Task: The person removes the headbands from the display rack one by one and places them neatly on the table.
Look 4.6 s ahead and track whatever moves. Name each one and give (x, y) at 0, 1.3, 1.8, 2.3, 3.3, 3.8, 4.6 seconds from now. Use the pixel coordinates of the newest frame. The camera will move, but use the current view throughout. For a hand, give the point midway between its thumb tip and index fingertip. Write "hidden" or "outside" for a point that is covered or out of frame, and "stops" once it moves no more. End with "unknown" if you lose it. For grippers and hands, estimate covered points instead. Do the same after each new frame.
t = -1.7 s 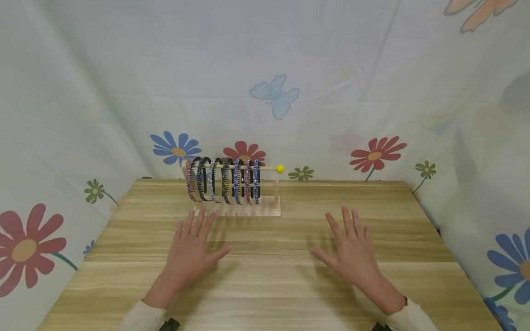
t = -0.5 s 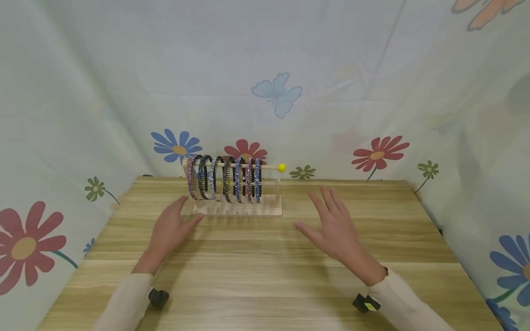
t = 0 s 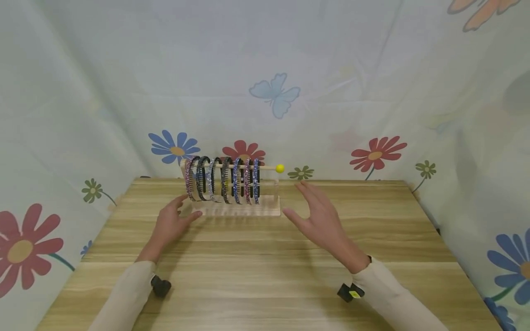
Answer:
blue and silver rhinestone headband: (257, 181) (257, 181) (256, 180) (256, 180) (263, 174) (266, 167) (276, 157)
right hand: (284, 195) (254, 185) (252, 187) (251, 187) (259, 183) (261, 179) (270, 171)

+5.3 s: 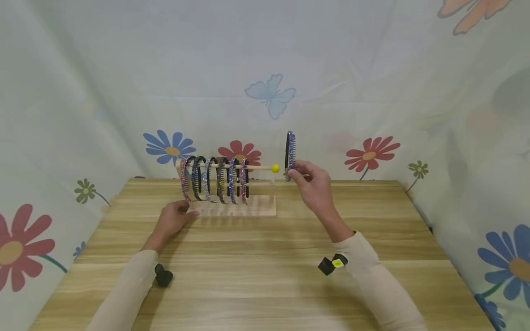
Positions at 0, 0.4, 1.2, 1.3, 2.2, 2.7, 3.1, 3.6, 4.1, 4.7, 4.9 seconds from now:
blue and silver rhinestone headband: (291, 154) (310, 155) (358, 168) (364, 171) (393, 190) (393, 196) (394, 198) (394, 202) (393, 204) stops
right hand: (283, 168) (299, 168) (339, 171) (344, 173) (364, 188) (364, 193) (366, 196) (367, 198) (366, 199) (368, 198) (369, 191)

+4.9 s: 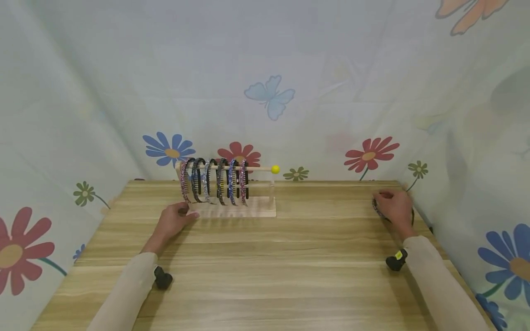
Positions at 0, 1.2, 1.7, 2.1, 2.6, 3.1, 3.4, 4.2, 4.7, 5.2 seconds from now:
pink rhinestone headband: (243, 182) (243, 182) (243, 182) (243, 182) (243, 182) (244, 182) (245, 182) (252, 172) (258, 167) (262, 162)
right hand: (369, 191) (317, 174) (282, 178) (260, 185) (241, 188) (238, 188) (238, 188) (249, 182) (254, 179) (259, 175)

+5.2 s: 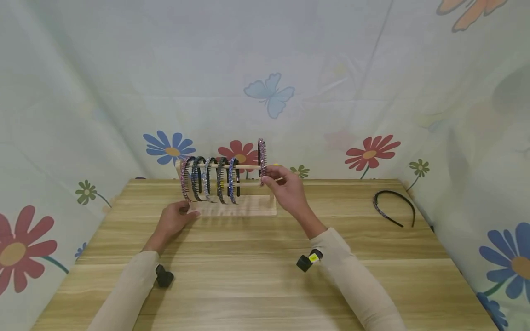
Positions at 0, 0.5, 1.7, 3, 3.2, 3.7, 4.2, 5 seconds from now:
pink rhinestone headband: (263, 161) (269, 158) (306, 161) (342, 179) (345, 183) (349, 191) (352, 197) (353, 201)
right hand: (259, 174) (264, 173) (292, 171) (320, 181) (321, 184) (323, 190) (327, 195) (328, 197)

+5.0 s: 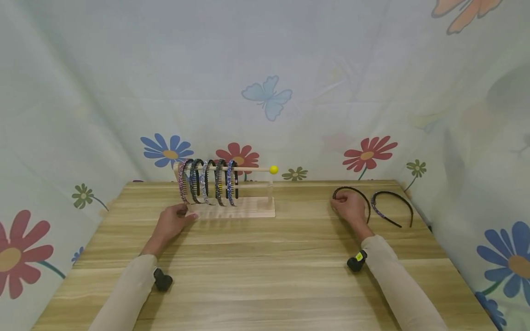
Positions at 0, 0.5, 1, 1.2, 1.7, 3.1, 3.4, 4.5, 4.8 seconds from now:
right hand: (327, 198) (325, 199) (327, 194) (326, 188) (310, 179) (244, 188) (235, 191) (227, 189) (231, 188)

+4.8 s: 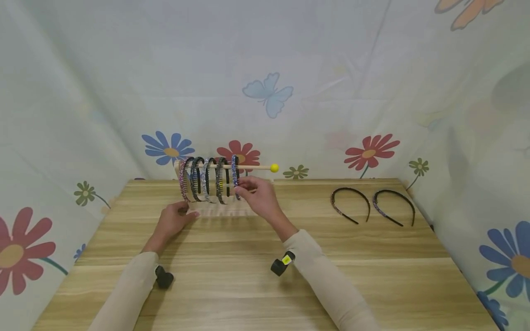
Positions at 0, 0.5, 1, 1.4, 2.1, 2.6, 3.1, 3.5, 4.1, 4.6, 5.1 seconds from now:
royal blue rhinestone headband: (236, 177) (242, 171) (247, 165) (256, 159) (270, 157) (281, 159) (291, 164) (298, 169) (301, 182) (303, 190) (304, 196)
right hand: (231, 186) (236, 180) (242, 174) (249, 168) (261, 166) (267, 167) (275, 170) (280, 172) (279, 182) (279, 188) (279, 193)

